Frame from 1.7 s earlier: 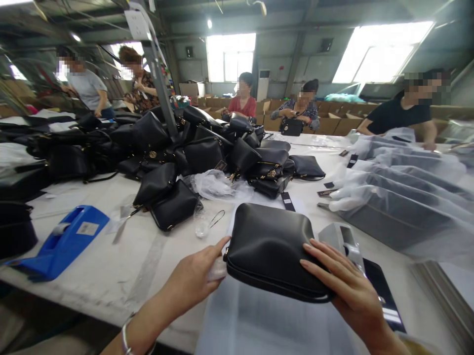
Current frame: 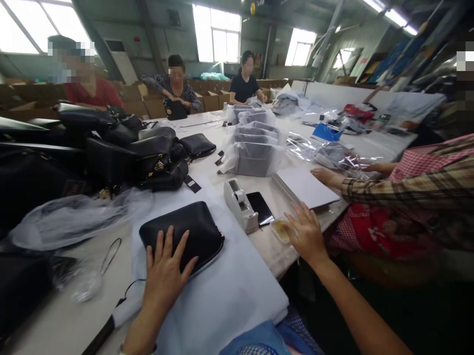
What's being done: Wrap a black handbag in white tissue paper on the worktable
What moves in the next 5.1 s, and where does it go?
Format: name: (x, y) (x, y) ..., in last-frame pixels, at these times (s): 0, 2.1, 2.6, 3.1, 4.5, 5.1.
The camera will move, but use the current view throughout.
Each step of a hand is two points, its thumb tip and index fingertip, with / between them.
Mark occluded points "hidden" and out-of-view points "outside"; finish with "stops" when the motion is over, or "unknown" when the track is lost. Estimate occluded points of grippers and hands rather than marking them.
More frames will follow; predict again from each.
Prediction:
white tissue paper sheet: (211, 276) (211, 276) (211, 276) (211, 276) (211, 276) (199, 275)
crumpled translucent plastic bag: (78, 219) (42, 217) stops
right hand: (282, 223)/(283, 215) (86, 206)/(92, 203) (99, 200)/(104, 197) (180, 194)/(181, 184) (181, 202)/(160, 185) (208, 203)/(203, 203)

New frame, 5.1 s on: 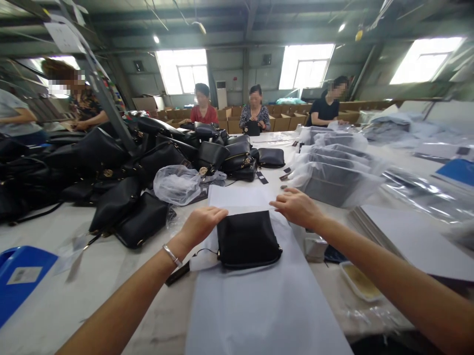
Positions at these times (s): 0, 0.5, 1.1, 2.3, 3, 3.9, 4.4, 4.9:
white tissue paper sheet: (250, 273) (250, 272) (249, 275) (249, 278) (251, 277) (246, 222) stops
left hand: (219, 217)/(225, 216) (215, 203)/(216, 200) (212, 187)/(211, 186) (212, 189)/(211, 188) (207, 220)/(210, 215) (256, 246)/(256, 226) (253, 261)/(255, 239) (254, 259)/(254, 239)
right hand: (276, 209)/(271, 207) (281, 194)/(280, 192) (282, 174)/(282, 171) (253, 187)/(244, 171) (271, 210)/(265, 206) (276, 234)/(263, 233) (336, 235)/(332, 235) outside/(269, 331)

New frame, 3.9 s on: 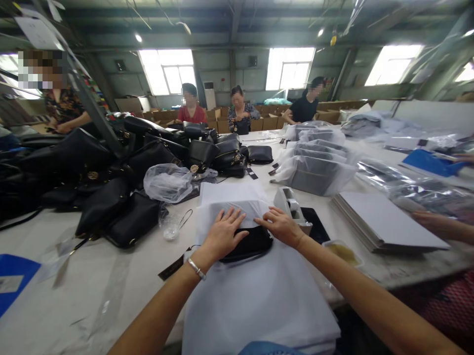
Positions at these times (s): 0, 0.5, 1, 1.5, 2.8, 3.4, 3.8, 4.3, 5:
white tissue paper sheet: (238, 215) (239, 217) (238, 219) (242, 269) (244, 228) (240, 224) (238, 226) (239, 224) (236, 227)
left hand: (248, 233)/(247, 215) (245, 247)/(247, 228) (246, 245)/(245, 227) (242, 239)/(242, 221) (233, 217)/(225, 223) (234, 216)/(226, 222) (233, 216)/(227, 224) (233, 213)/(224, 219) (218, 207)/(221, 204)
right hand: (266, 221)/(254, 221) (317, 217)/(315, 218) (272, 338)/(262, 307) (261, 279)/(258, 282) (282, 203)/(282, 204) (258, 203)/(252, 192) (264, 227)/(262, 218) (268, 190)/(262, 185) (237, 207)/(237, 209)

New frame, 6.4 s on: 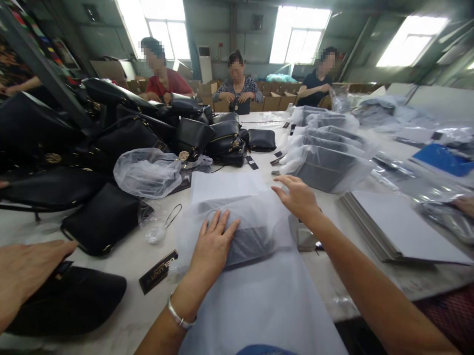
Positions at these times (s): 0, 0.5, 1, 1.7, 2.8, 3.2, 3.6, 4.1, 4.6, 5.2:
piece of clear tape: hidden hidden (317, 254) (276, 223) hidden hidden hidden hidden hidden hidden
piece of clear tape: hidden hidden hidden hidden hidden hidden (318, 253) (322, 246) (225, 207) (220, 209)
left hand: (228, 235)/(238, 221) (229, 233)/(237, 220) (229, 234)/(237, 220) (226, 234)/(237, 221) (224, 236)/(238, 220) (228, 233)/(237, 219) (229, 232)/(236, 218) (216, 224)/(227, 208) (215, 220)/(210, 197) (214, 220)/(208, 193)
right hand: (275, 187)/(274, 180) (314, 219)/(311, 222) (320, 249)/(315, 248) (278, 223)/(282, 224) (283, 181)/(283, 177) (310, 222)/(307, 226) (330, 244)/(323, 244) (331, 254)/(324, 250) (231, 214)/(237, 213) (224, 198)/(230, 195)

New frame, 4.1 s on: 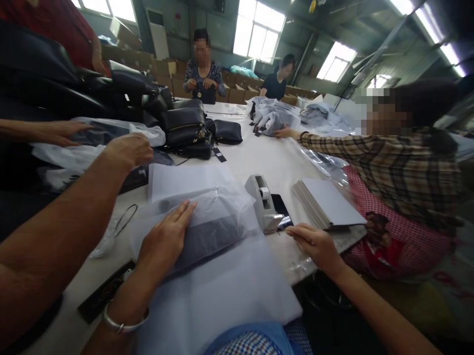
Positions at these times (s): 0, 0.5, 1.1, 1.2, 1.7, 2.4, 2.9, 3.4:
black handbag: (201, 229) (201, 229) (201, 229) (201, 229) (196, 221) (187, 181) (264, 140) (279, 151)
white tissue paper sheet: (201, 227) (203, 227) (204, 224) (203, 222) (195, 218) (187, 180) (263, 139) (278, 150)
piece of clear tape: (284, 227) (193, 202) (188, 205) (188, 207) hidden hidden hidden hidden
left hand: (184, 222)/(195, 203) (182, 218)/(174, 193) (181, 217)/(171, 189) (179, 216)/(170, 190) (151, 201)/(148, 186) (163, 182)/(146, 170) (203, 181)/(200, 169) (177, 216)/(176, 204)
right hand: (290, 232)/(284, 229) (200, 210)/(207, 207) (191, 193)/(198, 189) (203, 183)/(204, 180) (212, 236)/(188, 212) (203, 170)/(199, 162) (273, 134)/(275, 133) (273, 139)/(272, 131)

